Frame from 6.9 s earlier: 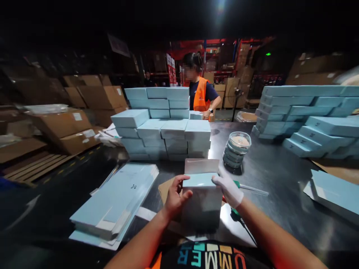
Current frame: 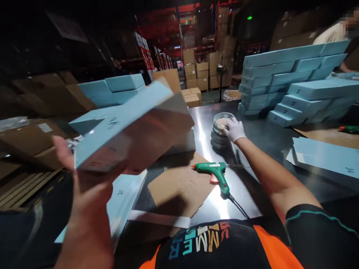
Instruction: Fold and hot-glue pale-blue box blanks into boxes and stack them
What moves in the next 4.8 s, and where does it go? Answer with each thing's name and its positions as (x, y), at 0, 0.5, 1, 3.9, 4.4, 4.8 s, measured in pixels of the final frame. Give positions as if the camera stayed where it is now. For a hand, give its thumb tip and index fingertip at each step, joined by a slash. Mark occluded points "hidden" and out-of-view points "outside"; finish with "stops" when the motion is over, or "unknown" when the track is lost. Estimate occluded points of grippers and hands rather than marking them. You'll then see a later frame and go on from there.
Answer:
green hot glue gun: (215, 173) (215, 173) (215, 173) (230, 161) (187, 183) (213, 166)
pale-blue box: hidden (177, 149) (207, 131) (174, 184) (180, 185) (177, 184)
round lidded glass container: (223, 123) (231, 122) hidden hidden hidden hidden
round lidded glass container: (220, 134) (229, 134) hidden (203, 147) stops
right hand: (218, 124)/(222, 124) (234, 122)/(235, 126) (214, 135)/(211, 136) (224, 176)/(226, 164) (192, 195)/(192, 191) (208, 173)/(209, 173)

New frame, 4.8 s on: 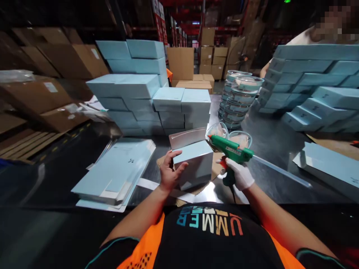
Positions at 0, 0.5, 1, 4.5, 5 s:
green hot glue gun: (232, 152) (225, 178) (225, 178) hidden (240, 144)
pale-blue box: (192, 162) (192, 163) (191, 163) (167, 86) (167, 86)
pale-blue box: (115, 169) (115, 169) (115, 169) (201, 167) (203, 161)
left hand: (186, 162)/(180, 154) (183, 164)/(180, 155) (185, 166)/(188, 161) (196, 154)/(186, 143) (194, 154)/(184, 143)
right hand: (223, 158)/(222, 159) (204, 150)/(203, 141) (204, 161)/(201, 158) unknown

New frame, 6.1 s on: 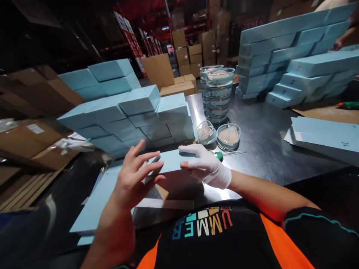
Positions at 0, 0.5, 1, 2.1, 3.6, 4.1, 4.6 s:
green hot glue gun: (219, 156) (219, 156) (219, 156) (219, 156) (194, 163) (209, 147) (215, 174)
pale-blue box: (171, 170) (174, 159) (175, 153) (165, 180) (170, 173) (169, 170) (176, 171)
round lidded glass container: (205, 133) (204, 132) (209, 117) (167, 170) hidden hidden hidden
right hand: (185, 173)/(177, 170) (209, 135)/(204, 134) (223, 121)/(223, 106) (182, 179)/(180, 158) (197, 169)/(201, 171) (205, 153)/(207, 156) (187, 152)/(187, 143)

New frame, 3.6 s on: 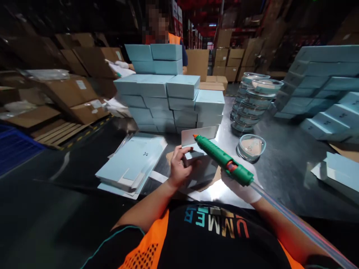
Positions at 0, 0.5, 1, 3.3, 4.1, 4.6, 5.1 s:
green hot glue gun: (223, 160) (240, 151) (237, 177) (237, 177) (233, 161) hidden hidden
pale-blue box: (199, 161) (198, 158) (203, 162) (213, 88) stops
pale-blue box: (132, 161) (132, 161) (132, 161) (209, 152) (195, 154) (207, 155) (211, 156)
left hand: (199, 159)/(192, 150) (194, 157)/(187, 148) (194, 161)/(191, 151) (206, 157)/(182, 132) (182, 153)/(176, 140) (200, 151)/(193, 140) (209, 155)/(202, 143)
right hand: (220, 167)/(222, 170) (230, 155)/(229, 159) (215, 148)/(214, 140) (239, 151)/(219, 132) (225, 167)/(230, 163) unknown

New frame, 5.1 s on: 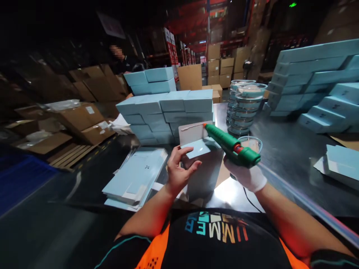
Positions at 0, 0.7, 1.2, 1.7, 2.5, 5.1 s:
pale-blue box: (201, 161) (209, 166) (201, 166) (157, 100) (204, 160) (200, 165)
left hand: (199, 160)/(192, 150) (198, 161)/(195, 150) (192, 165)/(193, 158) (148, 134)/(119, 119) (196, 184)/(186, 169) (188, 166)/(186, 156)

